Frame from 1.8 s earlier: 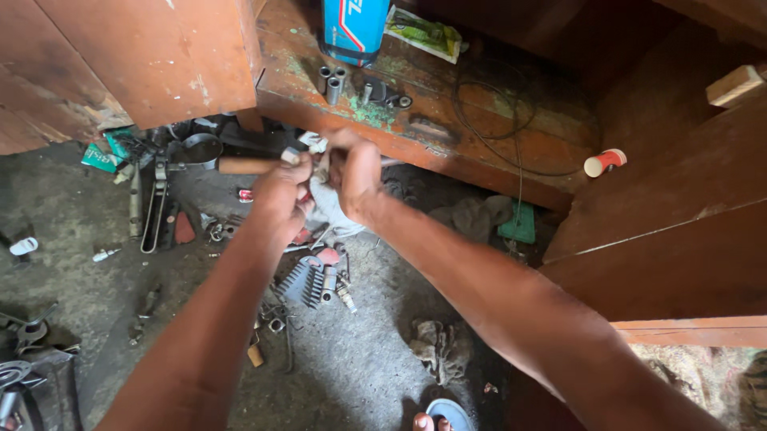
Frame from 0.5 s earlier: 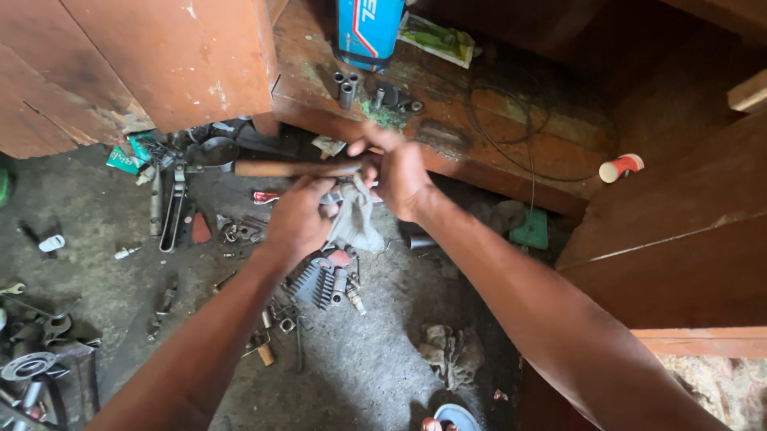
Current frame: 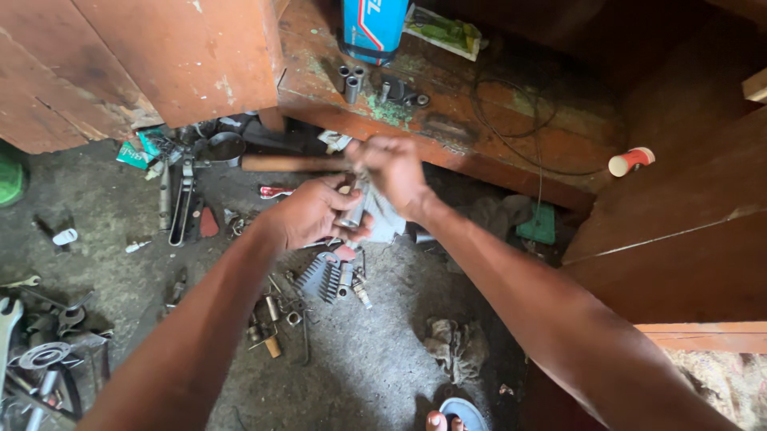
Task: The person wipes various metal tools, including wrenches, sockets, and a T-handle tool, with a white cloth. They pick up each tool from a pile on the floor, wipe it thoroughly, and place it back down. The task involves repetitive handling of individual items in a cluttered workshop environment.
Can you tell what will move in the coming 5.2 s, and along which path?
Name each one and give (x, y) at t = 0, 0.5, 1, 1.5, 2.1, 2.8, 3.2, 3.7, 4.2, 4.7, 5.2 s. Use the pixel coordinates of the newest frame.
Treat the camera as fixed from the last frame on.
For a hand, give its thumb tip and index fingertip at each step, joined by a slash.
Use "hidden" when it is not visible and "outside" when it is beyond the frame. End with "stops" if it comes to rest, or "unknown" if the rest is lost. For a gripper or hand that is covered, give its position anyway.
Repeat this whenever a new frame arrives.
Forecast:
large chrome socket: (354, 208) (330, 207) (307, 206) (286, 205) (339, 189) hidden hidden hidden (315, 226) (314, 226) (312, 213)
left hand: (356, 198)/(363, 197) (322, 235)/(300, 227) (303, 249)/(300, 241) (302, 193)/(304, 194) (355, 210)/(353, 204) (353, 191)/(346, 197) (351, 191)/(344, 196) (342, 185)/(333, 193) (338, 187)/(330, 195) (336, 188)/(328, 198) (331, 175)/(323, 191)
right hand: (351, 151)/(351, 159) (393, 213)/(403, 192) (402, 172)/(396, 170) (377, 185)/(357, 194) (384, 176)/(366, 189) (388, 179)/(372, 184) (388, 171)/(373, 172) (379, 151)/(382, 165) (366, 178)/(350, 165) (373, 170)/(378, 175) (370, 176)/(366, 183)

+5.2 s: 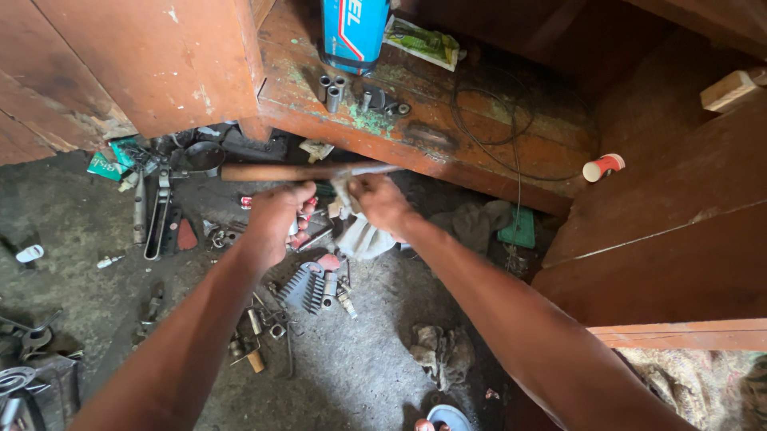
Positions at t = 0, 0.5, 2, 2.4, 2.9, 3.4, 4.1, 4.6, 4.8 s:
white cloth: (362, 230) (345, 227) (338, 229) (344, 226) (342, 219) (338, 204) (402, 208) (405, 228) (405, 230)
large chrome socket: (294, 225) (299, 222) (300, 222) (301, 212) (294, 212) (295, 215) (268, 243) (287, 220) (294, 212)
thin metal rod tool: hidden hidden hidden hidden hidden hidden (315, 234) (322, 220) (325, 215)
left hand: (312, 186)/(304, 202) (312, 176)/(308, 199) (310, 196)/(319, 192) (289, 183)/(296, 184) (282, 188)/(289, 190) (297, 185)/(295, 187) (300, 207)/(297, 214) (323, 233)/(320, 225) (324, 241)/(320, 231)
right hand: (352, 185)/(349, 192) (336, 198)/(326, 189) (331, 209)/(313, 179) (346, 176)/(337, 169) (336, 173)/(324, 164) (330, 186)/(327, 158) (393, 148)/(382, 160) (390, 181)/(382, 186) (391, 184)/(381, 187)

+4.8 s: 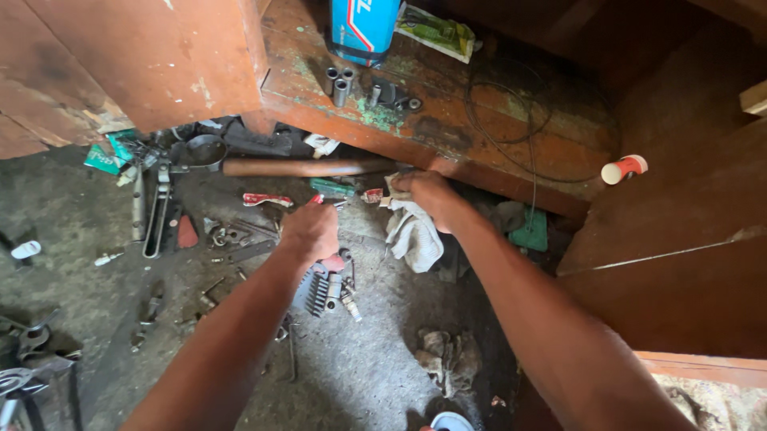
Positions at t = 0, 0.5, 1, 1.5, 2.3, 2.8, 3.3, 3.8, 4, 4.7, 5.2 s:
white cloth: (412, 231) (379, 214) (371, 239) (367, 240) (339, 243) (335, 251) (327, 260) (317, 266) (314, 263) (320, 263) (320, 254)
large chrome socket: (297, 212) (314, 191) (337, 192) (297, 207) (285, 224) (276, 238) (266, 252) (253, 271) (256, 276) (274, 288) hidden
thin metal rod tool: (329, 215) (336, 202) (356, 184) (333, 197) (302, 189) (293, 193) (276, 216) hidden hidden hidden hidden
left hand: (328, 242)/(324, 230) (336, 207)/(327, 192) (348, 201)/(340, 191) (330, 197)/(312, 194) (307, 197)/(304, 205) (293, 199)/(287, 213) (285, 222)/(278, 228) (281, 239)/(274, 231) (284, 232)/(275, 243) (309, 244)/(299, 235) (270, 226)/(276, 209)
right hand: (398, 183)/(388, 185) (378, 169)/(364, 175) (351, 188)/(361, 193) (339, 199)/(334, 195) (320, 194)/(314, 191) (305, 183)/(321, 205) (296, 214)/(298, 218) (291, 219)/(284, 200) (288, 206)/(296, 194) (297, 194)/(277, 196) (315, 197)/(300, 194)

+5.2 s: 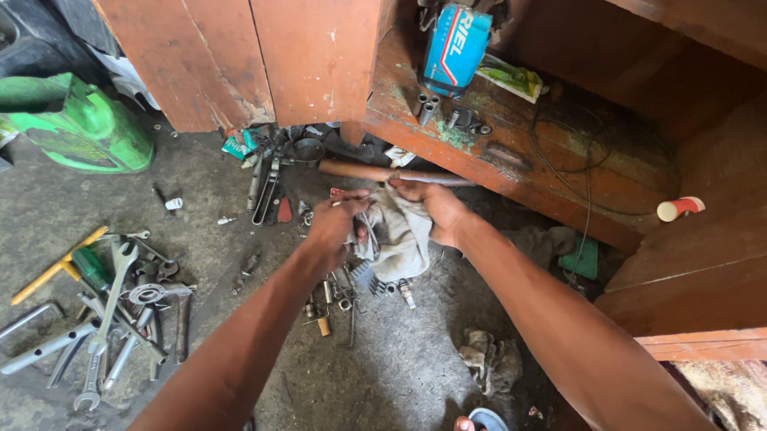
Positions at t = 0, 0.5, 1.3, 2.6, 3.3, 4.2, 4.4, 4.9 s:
white cloth: (395, 235) (393, 237) (395, 257) (350, 242) (411, 245) (426, 217) (446, 215) (462, 216)
thin metal rod tool: hidden hidden (369, 223) (325, 188) hidden hidden hidden hidden
left hand: (364, 204)/(369, 194) (365, 204)/(368, 192) (370, 232)/(364, 232) (310, 188)/(305, 192) (154, 274)/(141, 282) (264, 251)/(271, 242) (315, 238)/(316, 227) (381, 217)/(379, 203)
right hand: (401, 189)/(388, 185) (381, 206)/(371, 210) (373, 226)/(374, 232) (341, 206)/(354, 213) (406, 217)/(416, 227) (431, 186)/(438, 199) (454, 185)/(465, 192) (470, 191)/(479, 194)

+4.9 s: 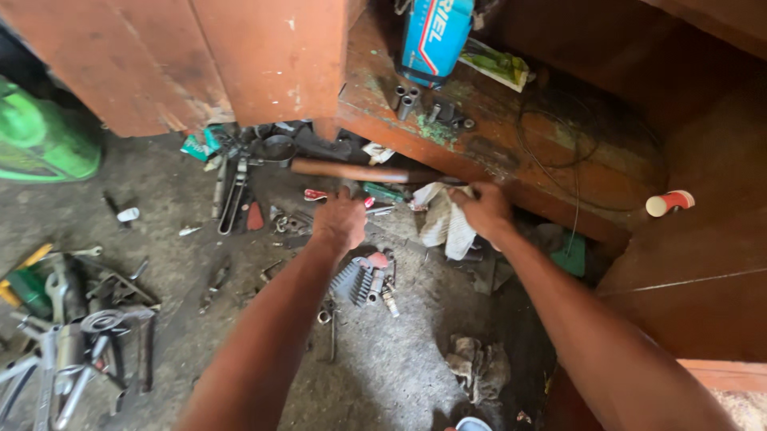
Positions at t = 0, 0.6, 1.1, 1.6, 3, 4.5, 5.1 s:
white cloth: (445, 219) (429, 202) (364, 253) (360, 255) (363, 252) (345, 229) (341, 241)
short steel bit: (380, 210) (383, 220) (365, 215) (344, 211) (309, 189) hidden (322, 212)
left hand: (358, 223)/(356, 208) (360, 226)/(356, 197) (351, 207)/(343, 202) (342, 208)/(340, 225) (286, 191)/(287, 200) (310, 223)/(306, 230) (315, 226)/(316, 233)
right hand: (452, 192)/(462, 194) (423, 181)/(434, 171) (359, 224)/(363, 214) (349, 226)/(368, 226) (349, 228)/(348, 197) (341, 209)/(346, 196) (333, 213)/(336, 199)

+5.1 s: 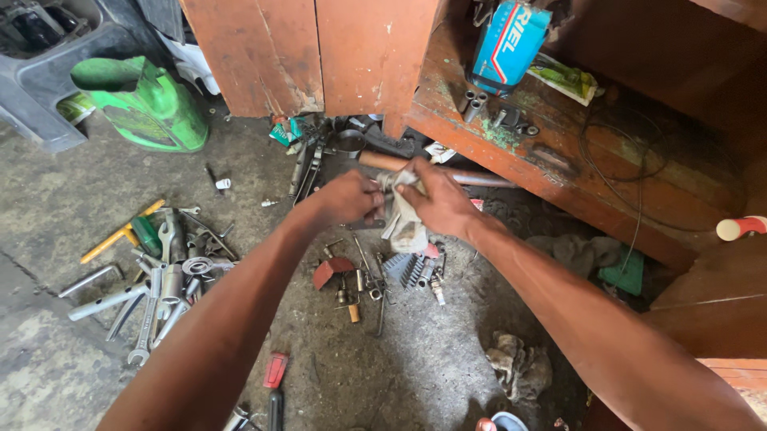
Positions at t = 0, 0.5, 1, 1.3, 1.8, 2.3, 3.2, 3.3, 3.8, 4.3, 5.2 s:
white cloth: (404, 217) (413, 203) (398, 218) (410, 224) (471, 234) (473, 241) (475, 244) (476, 247) (477, 249) (439, 242) (454, 232)
short steel bit: (383, 194) (385, 185) (382, 198) (334, 193) (256, 184) hidden hidden hidden hidden hidden hidden
small steel socket: (427, 272) (427, 272) (427, 272) (427, 272) (427, 272) (427, 272) (427, 272) (427, 272) (409, 240) (392, 208) (349, 212)
comb-like hex key holder: (404, 266) (404, 266) (404, 266) (404, 266) (404, 266) (404, 266) (404, 266) (404, 266) (396, 257) (388, 249) (386, 248)
left hand: (381, 202)/(381, 209) (365, 193)/(372, 187) (383, 204)/(385, 202) (383, 211)/(394, 200) (255, 203)/(247, 186) (185, 267)/(167, 240) (397, 266)/(392, 226) (411, 280)/(422, 238) (402, 280)/(427, 248) (401, 219)/(389, 208) (336, 206)/(347, 201)
right hand: (401, 190)/(404, 179) (430, 171)/(423, 173) (396, 188)/(400, 183) (400, 181)/(412, 178) (461, 196)/(475, 188) (456, 206)/(473, 196) (453, 213)/(473, 204) (453, 216)/(472, 206) (455, 219)/(475, 210) (426, 208)/(425, 214) (435, 219)/(445, 206)

